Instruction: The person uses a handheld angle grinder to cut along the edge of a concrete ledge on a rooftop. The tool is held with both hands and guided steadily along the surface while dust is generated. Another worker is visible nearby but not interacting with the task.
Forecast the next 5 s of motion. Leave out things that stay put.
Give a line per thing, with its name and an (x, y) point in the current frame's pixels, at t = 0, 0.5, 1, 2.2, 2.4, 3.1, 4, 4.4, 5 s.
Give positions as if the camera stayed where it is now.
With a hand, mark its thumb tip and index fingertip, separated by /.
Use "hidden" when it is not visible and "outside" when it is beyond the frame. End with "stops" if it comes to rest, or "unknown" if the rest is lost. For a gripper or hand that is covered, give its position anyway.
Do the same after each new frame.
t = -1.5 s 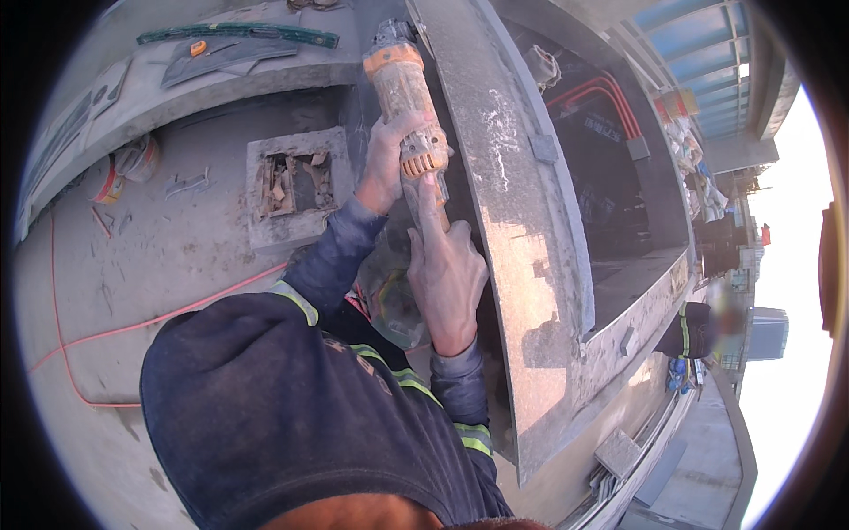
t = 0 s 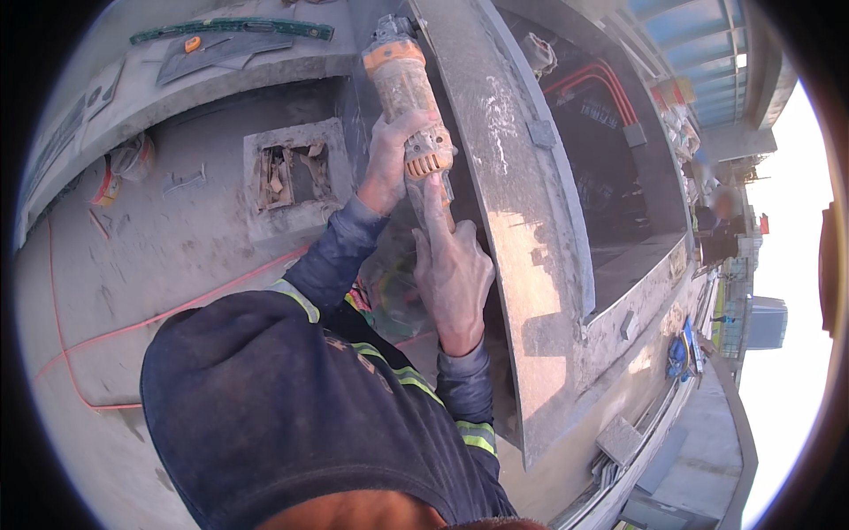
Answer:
orange angle grinder: (407, 103) (405, 106) (409, 105) (407, 120) (411, 123) (414, 129) (413, 136) (411, 121) (415, 138)
left hand: (423, 113)/(433, 113) (422, 116)/(431, 116) (425, 116)/(434, 117) (427, 136)/(433, 133) (429, 137)/(436, 132) (431, 144)/(438, 138) (432, 151)/(438, 145) (429, 135)/(435, 130) (432, 154)/(439, 147)
right hand: (422, 239)/(438, 176) (421, 243)/(436, 180) (421, 242)/(440, 181) (424, 261)/(439, 201) (426, 260)/(442, 201) (428, 268)/(445, 210) (429, 275)/(446, 219) (428, 256)/(443, 202) (429, 277)/(447, 221)

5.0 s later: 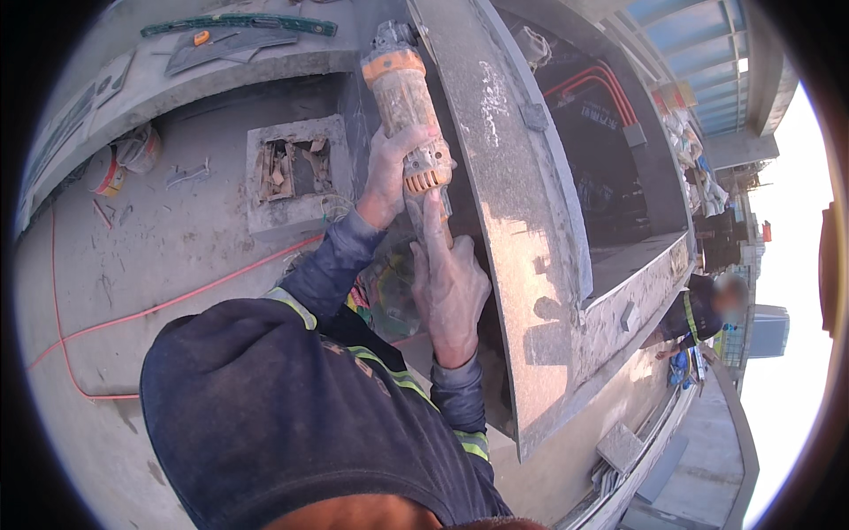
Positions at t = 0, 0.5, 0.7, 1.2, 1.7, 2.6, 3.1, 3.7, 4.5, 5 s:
orange angle grinder: (407, 113) (404, 97) (407, 108) (406, 108) (408, 116) (405, 105) (411, 114) (411, 127) (411, 131) (411, 121)
left hand: (423, 127)/(431, 124) (421, 109)/(428, 109) (424, 120)/(432, 119) (423, 122)/(431, 120) (426, 128)/(433, 126) (420, 120)/(428, 117) (427, 127)/(434, 124) (429, 142)/(436, 138) (429, 147)/(437, 145) (428, 135)/(435, 132)
right hand: (419, 252)/(436, 191) (418, 230)/(433, 171) (420, 243)/(437, 184) (423, 244)/(438, 184) (420, 251)/(438, 193) (420, 241)/(434, 182) (424, 250)/(441, 191) (427, 266)/(444, 208) (426, 271)/(445, 211) (426, 257)/(442, 200)

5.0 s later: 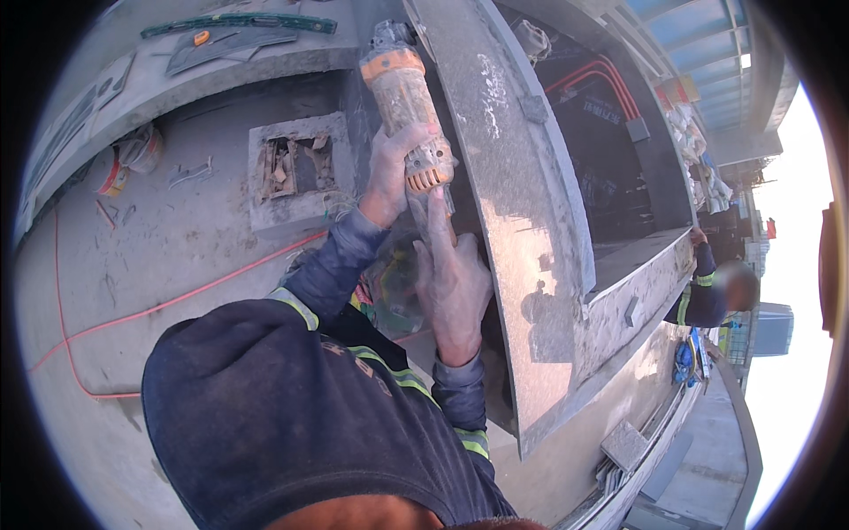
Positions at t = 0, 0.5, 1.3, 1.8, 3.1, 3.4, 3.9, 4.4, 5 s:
orange angle grinder: (409, 113) (410, 113) (414, 111) (416, 127) (413, 121) (417, 133) (413, 128) (414, 137) (409, 131)
left hand: (426, 127)/(433, 124) (426, 128)/(434, 125) (432, 123)/(437, 118) (442, 142)/(436, 128) (439, 136)/(433, 123) (443, 151)/(435, 134) (436, 142)/(438, 134) (432, 150)/(438, 146) (430, 148)/(435, 142)
right hand: (425, 250)/(440, 191) (425, 251)/(442, 192) (427, 245)/(445, 186) (433, 262)/(450, 205) (430, 253)/(447, 196) (433, 269)/(450, 214) (428, 266)/(445, 208) (427, 276)/(446, 220) (423, 276)/(442, 218)

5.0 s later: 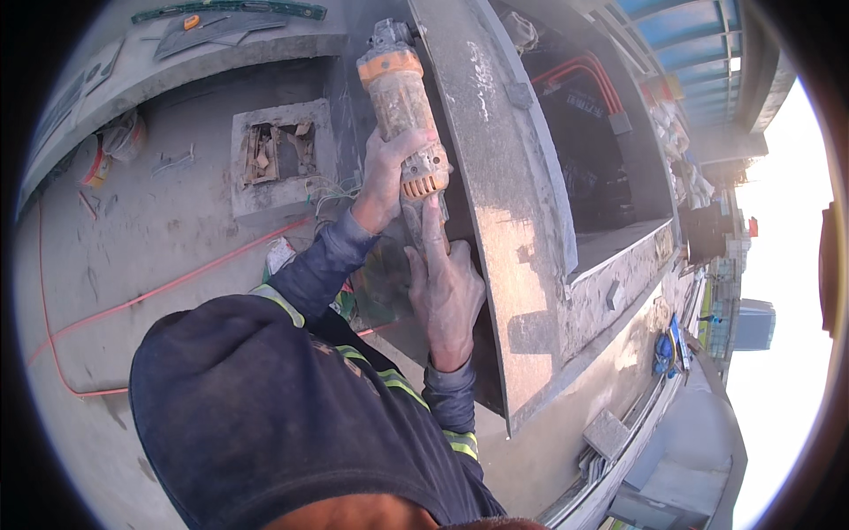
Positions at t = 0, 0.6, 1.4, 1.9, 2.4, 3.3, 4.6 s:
orange angle grinder: (406, 117) (407, 133) (393, 139) (401, 128) (412, 129) (412, 126) (418, 137)
left hand: (426, 133)/(429, 129) (424, 151)/(430, 147) (393, 165)/(396, 143) (399, 134)/(407, 127) (428, 146)/(428, 141) (429, 144)/(436, 138) (433, 152)/(437, 144)
right hand: (415, 258)/(436, 201) (415, 274)/(438, 218) (410, 270)/(425, 221) (416, 255)/(430, 203) (417, 268)/(436, 215) (420, 266)/(443, 212) (423, 276)/(446, 221)

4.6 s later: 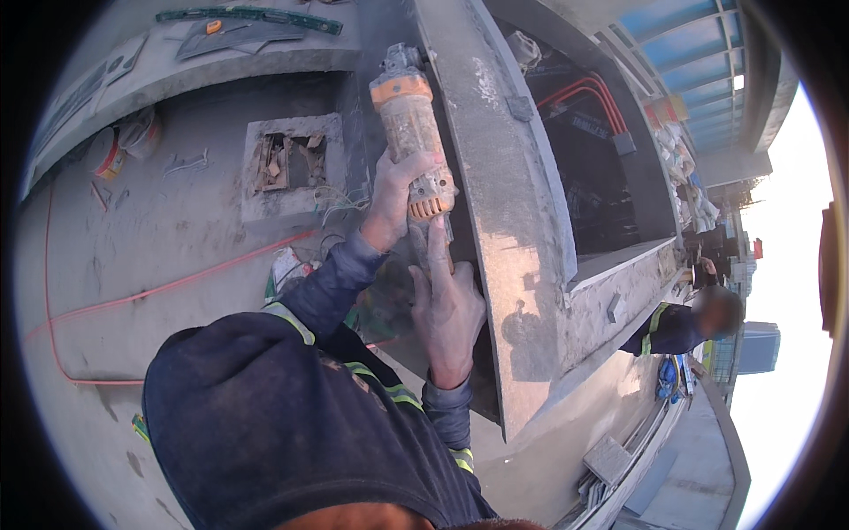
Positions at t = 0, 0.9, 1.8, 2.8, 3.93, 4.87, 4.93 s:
orange angle grinder: (415, 139) (409, 105) (412, 115) (414, 136) stops
left hand: (429, 153)/(434, 147) (434, 118)/(432, 110) (435, 128)/(432, 119) (436, 154)/(434, 146) (425, 150)/(433, 150) stops
right hand: (418, 273)/(440, 218) (422, 230)/(441, 174) (419, 242)/(440, 185) (419, 273)/(442, 218) stops

